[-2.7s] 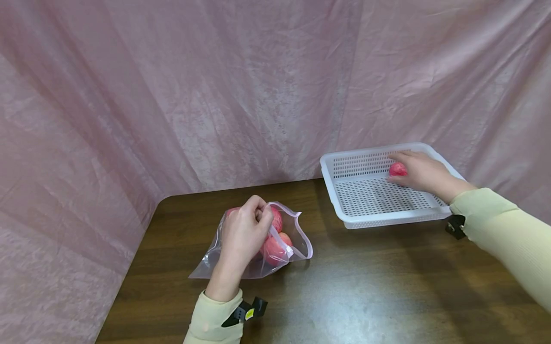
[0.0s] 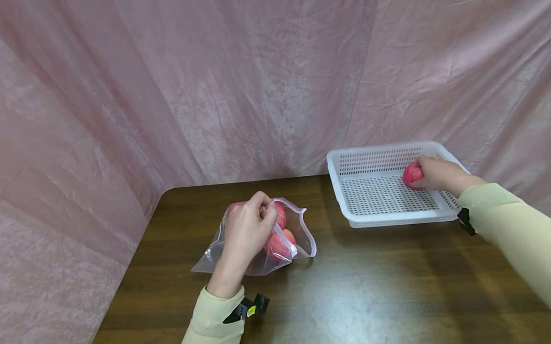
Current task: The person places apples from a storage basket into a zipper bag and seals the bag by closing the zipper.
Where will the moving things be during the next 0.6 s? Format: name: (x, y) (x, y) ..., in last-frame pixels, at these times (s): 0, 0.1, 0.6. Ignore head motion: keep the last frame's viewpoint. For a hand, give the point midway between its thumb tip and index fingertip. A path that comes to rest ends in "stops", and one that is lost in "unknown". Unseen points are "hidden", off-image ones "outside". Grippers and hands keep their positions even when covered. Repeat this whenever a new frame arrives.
right hand: (412, 175) (412, 175) (407, 185)

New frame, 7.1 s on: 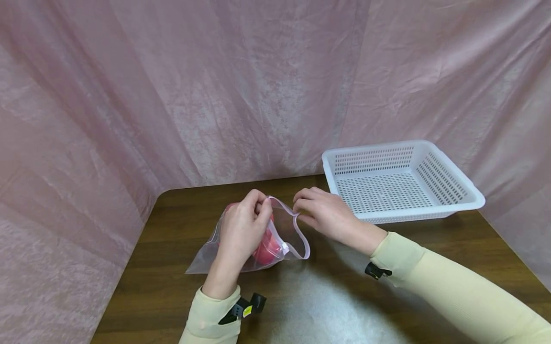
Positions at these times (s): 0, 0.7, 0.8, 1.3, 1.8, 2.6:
red apple: hidden hidden hidden (281, 221) (292, 231) (313, 219)
clear zipper bag with apples: (263, 239) (270, 235) (273, 234) (282, 228) (293, 228) (309, 211)
left hand: (265, 204) (265, 204) (264, 204) (264, 199) (279, 206) (313, 249)
right hand: (294, 216) (301, 207) (303, 204) (308, 191) (313, 179) (331, 166)

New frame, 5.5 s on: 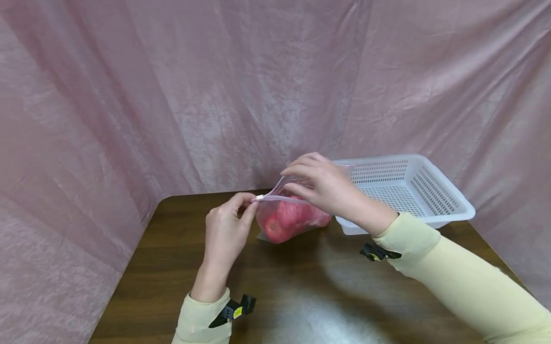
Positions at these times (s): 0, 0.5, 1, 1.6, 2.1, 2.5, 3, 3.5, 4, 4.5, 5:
left hand: (255, 202) (270, 201) (269, 201) (267, 201) (264, 201) (259, 201) (258, 202) (256, 202) (256, 202) (254, 202) (251, 201)
right hand: (281, 182) (275, 196) (275, 197) (276, 196) (276, 194) (277, 193) (281, 192) (286, 191) (291, 190) (295, 189) (298, 187)

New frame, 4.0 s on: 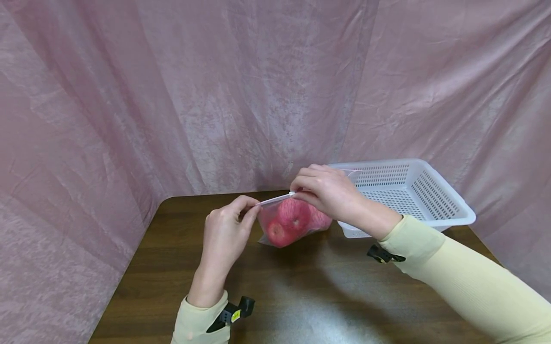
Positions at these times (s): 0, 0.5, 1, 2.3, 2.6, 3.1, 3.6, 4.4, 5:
left hand: (256, 206) (255, 206) (251, 205) (246, 205) (246, 206) (244, 205) stops
right hand: (291, 194) (295, 193) (298, 191) (310, 187) (313, 186) (315, 186) (318, 187) (324, 185) (330, 184)

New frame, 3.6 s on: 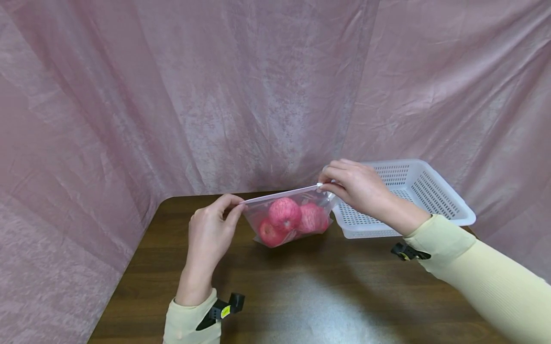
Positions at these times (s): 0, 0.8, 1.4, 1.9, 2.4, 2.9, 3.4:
right hand: (318, 188) (324, 186) (330, 184) (335, 184) (340, 183) (345, 183) (346, 184)

